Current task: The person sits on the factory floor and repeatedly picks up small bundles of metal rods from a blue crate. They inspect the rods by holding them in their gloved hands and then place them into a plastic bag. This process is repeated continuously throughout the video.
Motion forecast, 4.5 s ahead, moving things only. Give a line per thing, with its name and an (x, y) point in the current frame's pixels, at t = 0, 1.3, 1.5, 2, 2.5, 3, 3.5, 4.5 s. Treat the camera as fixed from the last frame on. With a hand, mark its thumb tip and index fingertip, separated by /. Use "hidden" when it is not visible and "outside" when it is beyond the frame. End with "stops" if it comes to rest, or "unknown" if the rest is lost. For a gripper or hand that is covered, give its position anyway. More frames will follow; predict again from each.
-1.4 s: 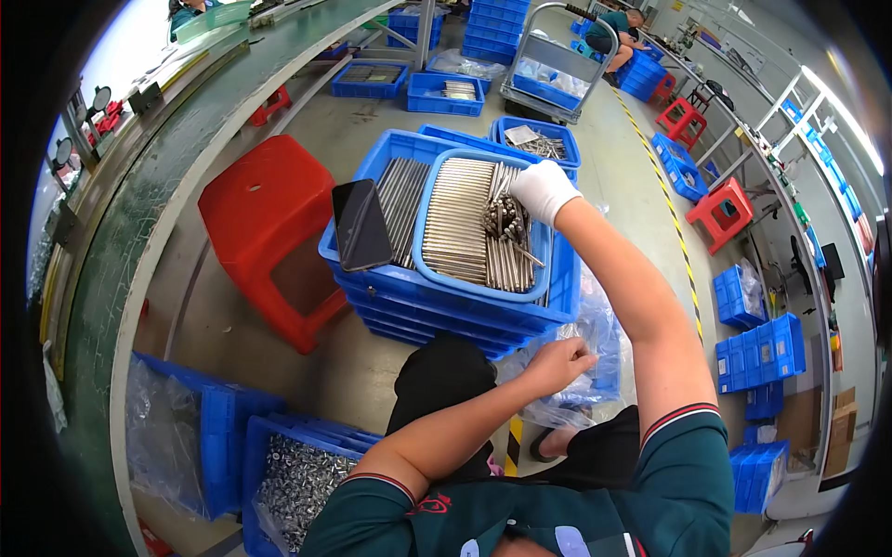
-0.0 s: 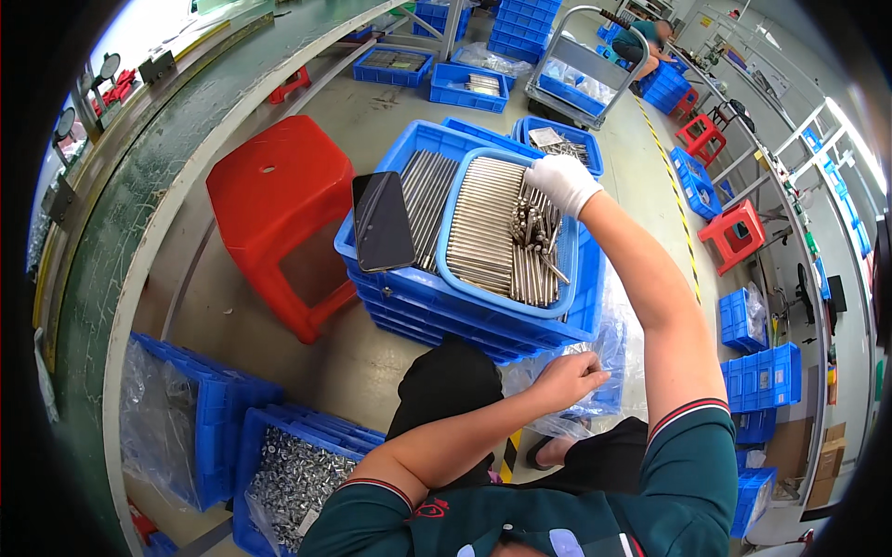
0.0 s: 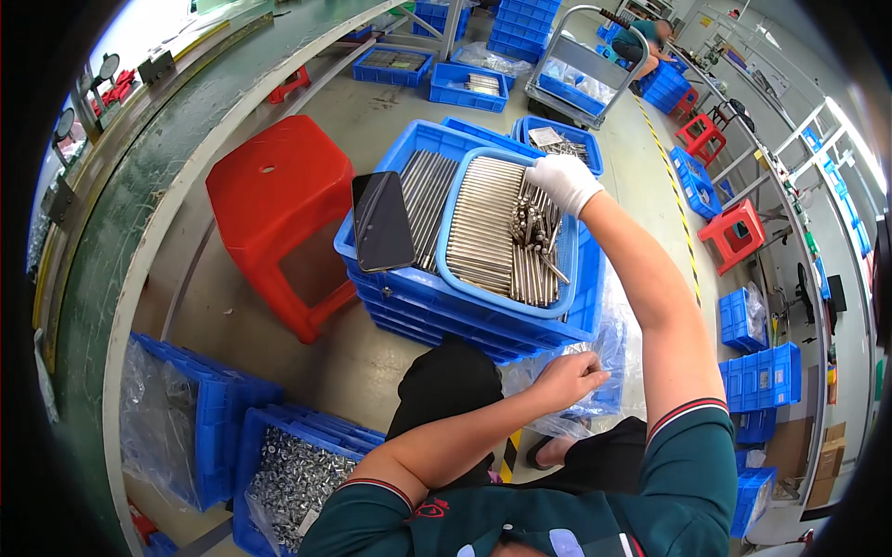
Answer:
right hand: (542, 178)/(539, 180) (555, 227)/(539, 223) (547, 219)/(535, 212) (538, 215)/(530, 214) (552, 231)/(543, 224) (532, 238)/(538, 218) (540, 240)/(535, 216) (527, 240)/(533, 250)

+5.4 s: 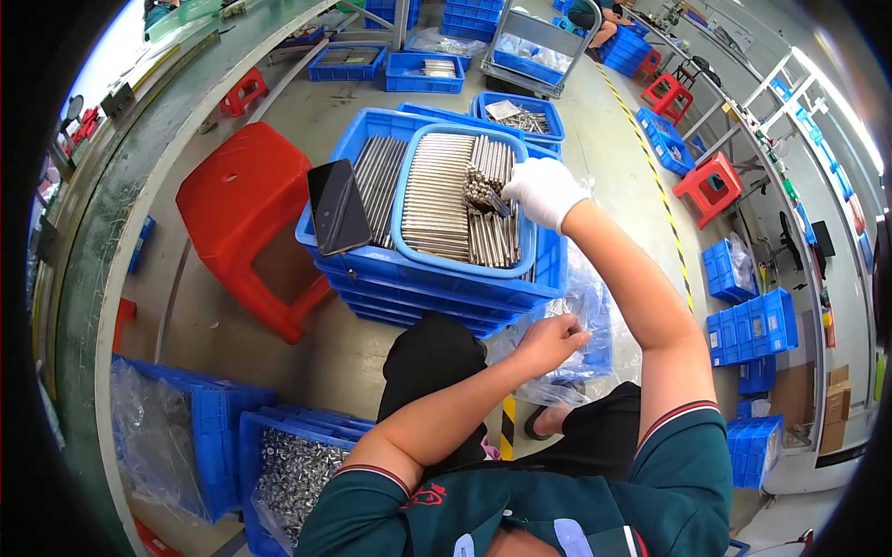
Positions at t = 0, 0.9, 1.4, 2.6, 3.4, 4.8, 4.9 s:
right hand: (524, 197)/(513, 196) (529, 221)/(514, 226) (530, 205)/(520, 205) (520, 231)/(523, 225) (501, 241)/(497, 235) (533, 240)/(531, 232) (553, 239)/(552, 229)

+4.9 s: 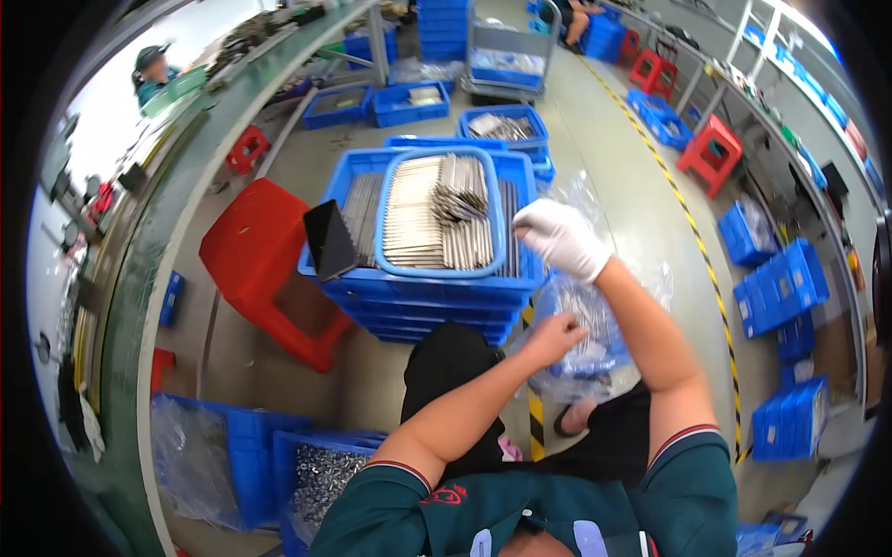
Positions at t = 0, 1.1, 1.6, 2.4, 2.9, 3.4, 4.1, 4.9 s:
left hand: (585, 332)/(575, 333) (579, 342)/(577, 343) (584, 341)/(582, 343) (588, 341)/(585, 346) (589, 342)/(584, 346) (588, 343)/(584, 348) (586, 343)/(581, 348) (573, 304)/(576, 302)
right hand: (523, 235)/(520, 226) (584, 347)/(584, 348) (574, 333)/(577, 337) (586, 345)/(591, 345) (579, 353)/(584, 352) (577, 365)/(581, 363) (583, 361)/(585, 361) (616, 316)/(615, 322)

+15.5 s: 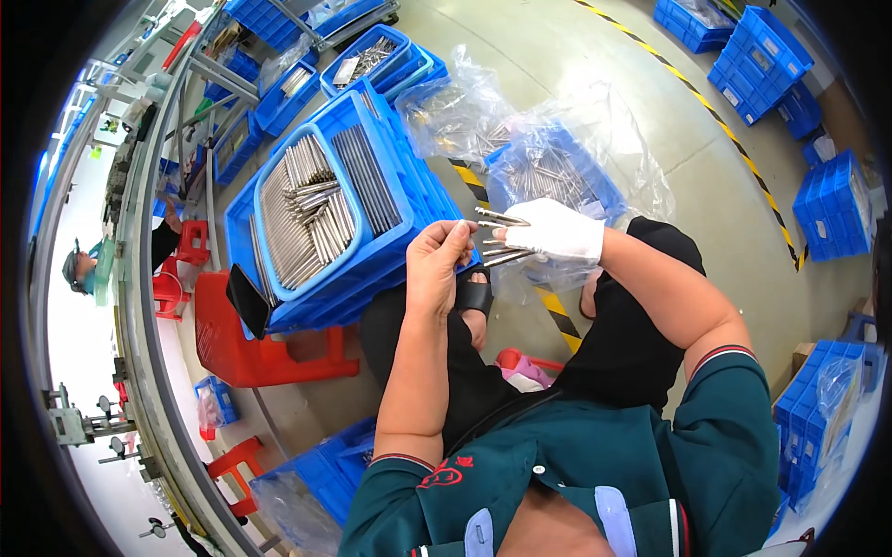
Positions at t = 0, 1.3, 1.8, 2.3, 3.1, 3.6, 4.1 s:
left hand: (463, 224)/(470, 228) (464, 227)/(471, 235) (465, 234)/(475, 233) (460, 235)/(472, 232) (469, 229)/(479, 230) (468, 231)/(471, 232) (482, 239)/(483, 238)
right hand: (499, 238)/(515, 241) (498, 254)/(518, 264) (498, 256)/(512, 268) (497, 255)/(503, 274) (498, 249)/(511, 268) (496, 260)/(520, 269) (495, 260)/(516, 261)

